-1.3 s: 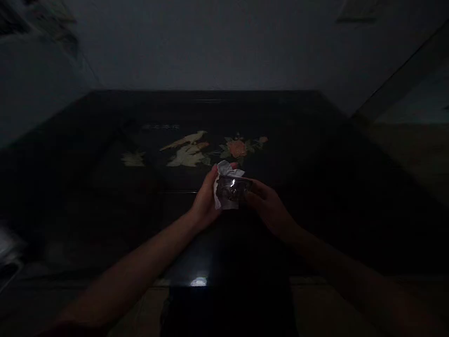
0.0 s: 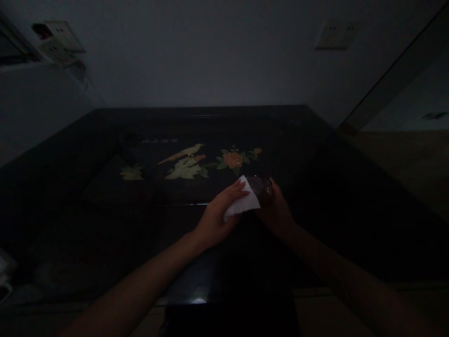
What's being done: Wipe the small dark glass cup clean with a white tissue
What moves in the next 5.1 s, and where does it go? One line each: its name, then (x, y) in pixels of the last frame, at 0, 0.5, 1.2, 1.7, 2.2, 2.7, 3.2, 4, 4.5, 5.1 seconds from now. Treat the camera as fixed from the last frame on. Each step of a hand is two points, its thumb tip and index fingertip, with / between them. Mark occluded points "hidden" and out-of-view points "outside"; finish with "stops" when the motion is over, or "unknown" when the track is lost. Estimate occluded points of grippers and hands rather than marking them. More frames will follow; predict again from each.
small dark glass cup: (260, 191) (262, 191) (261, 191) (260, 192) (259, 194) (257, 196) (256, 198) (255, 193) (254, 196) (253, 199)
white tissue: (243, 199) (244, 193) (246, 194) (240, 191) (254, 203) (251, 203) (243, 196) (251, 210) (252, 205) (238, 196)
left hand: (238, 212)/(250, 192) (239, 216)/(255, 189) (245, 219)/(255, 187) (237, 208)/(252, 192) (245, 223)/(268, 207) (243, 220)/(263, 196) (246, 215)/(253, 185) (247, 223)/(267, 207) (248, 221)/(266, 198) (237, 200)/(245, 184)
right hand: (266, 178)/(253, 181) (267, 177)/(256, 182) (265, 178)/(243, 188) (269, 174)/(250, 183) unknown

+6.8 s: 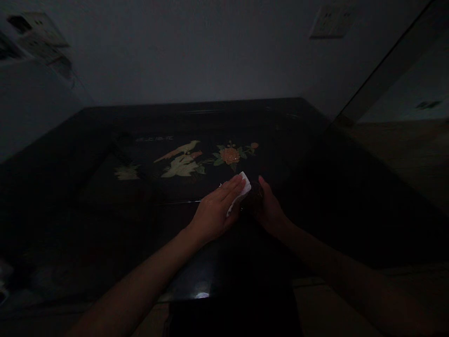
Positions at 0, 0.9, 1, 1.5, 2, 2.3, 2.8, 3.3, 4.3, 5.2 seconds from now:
small dark glass cup: (252, 195) (252, 189) (252, 189) (251, 196) (255, 190) stops
white tissue: (240, 190) (249, 206) (251, 205) (246, 192) (241, 191) (243, 196) (246, 211) (248, 204) (244, 204) (244, 197)
left hand: (236, 205)/(249, 183) (242, 216)/(259, 202) (244, 217)/(262, 200) (246, 210)/(255, 184) (243, 208)/(250, 184) (241, 209)/(248, 189) (244, 219)/(259, 200) (242, 218)/(259, 189) (243, 219)/(255, 193) (240, 212)/(251, 184)

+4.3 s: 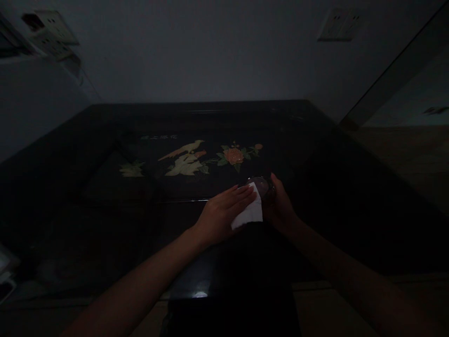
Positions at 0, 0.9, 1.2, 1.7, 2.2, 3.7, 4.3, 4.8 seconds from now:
white tissue: (248, 205) (248, 197) (248, 203) (251, 200) (251, 204) (242, 195) (251, 211) (255, 211)
left hand: (246, 220)/(259, 194) (244, 212)/(256, 185) (246, 218)/(257, 190) (243, 215)/(258, 186) (244, 217)/(259, 190) (239, 206)/(252, 186) (251, 229)/(264, 203) (252, 223)/(267, 196)
right hand: (266, 173)/(255, 181) (263, 175)/(253, 183) (265, 173)/(255, 182) (263, 177)/(256, 181) (266, 173)/(254, 183) (270, 171)/(260, 175) (269, 174)/(258, 180) (261, 178)/(250, 188)

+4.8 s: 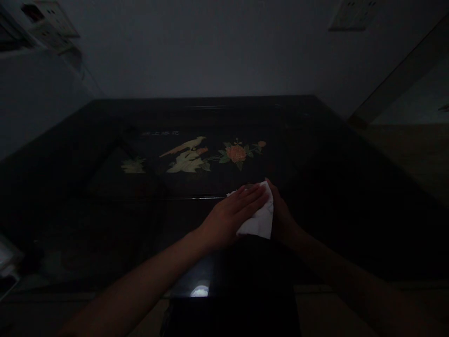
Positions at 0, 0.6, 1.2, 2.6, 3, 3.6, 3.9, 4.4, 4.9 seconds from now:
small dark glass cup: (260, 194) (255, 202) (264, 189) hidden (255, 200) (266, 187) (271, 185) (259, 187) (260, 189)
white tissue: (257, 212) (245, 200) (234, 193) (256, 210) (241, 196) (246, 199) (248, 200) (259, 215) (255, 206)
left hand: (254, 224)/(270, 196) (248, 216)/(257, 186) (235, 195)/(240, 204) (254, 221)/(265, 197) (243, 202)/(256, 185) unknown
right hand: (264, 178)/(252, 187) (259, 181)/(248, 191) (273, 171)/(262, 177) unknown

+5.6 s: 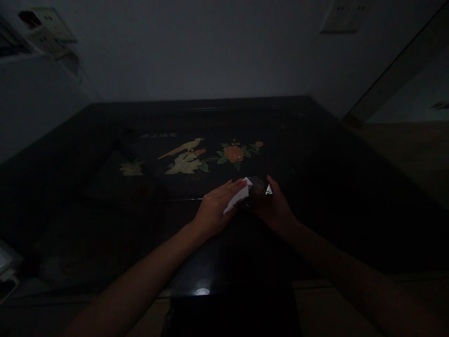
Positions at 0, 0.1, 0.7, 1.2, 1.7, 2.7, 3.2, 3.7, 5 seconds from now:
white tissue: (239, 195) (238, 196) (251, 208) (247, 195) (243, 195) (251, 201) (247, 200) (249, 199) (243, 192)
left hand: (238, 202)/(250, 183) (238, 204)/(250, 186) (248, 222)/(265, 198) (246, 207)/(258, 183) (242, 204)/(251, 186) (249, 214)/(261, 187) (244, 210)/(256, 188) (245, 212)/(258, 188) (240, 203)/(249, 181)

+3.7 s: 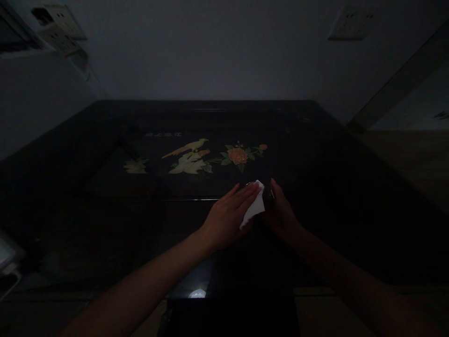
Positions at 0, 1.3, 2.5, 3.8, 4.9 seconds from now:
small dark glass cup: (265, 194) (263, 192) (260, 191) (280, 162) (281, 163)
white tissue: (253, 202) (248, 195) (244, 192) (233, 194) (240, 201)
left hand: (249, 215)/(264, 191) (244, 205)/(254, 184) (244, 204)/(254, 178) (231, 184)/(234, 181) (240, 191)/(238, 185)
right hand: (267, 180)/(257, 184) (270, 176)/(253, 182) (252, 194)/(250, 179) (284, 163)/(281, 149) (271, 171)/(281, 148)

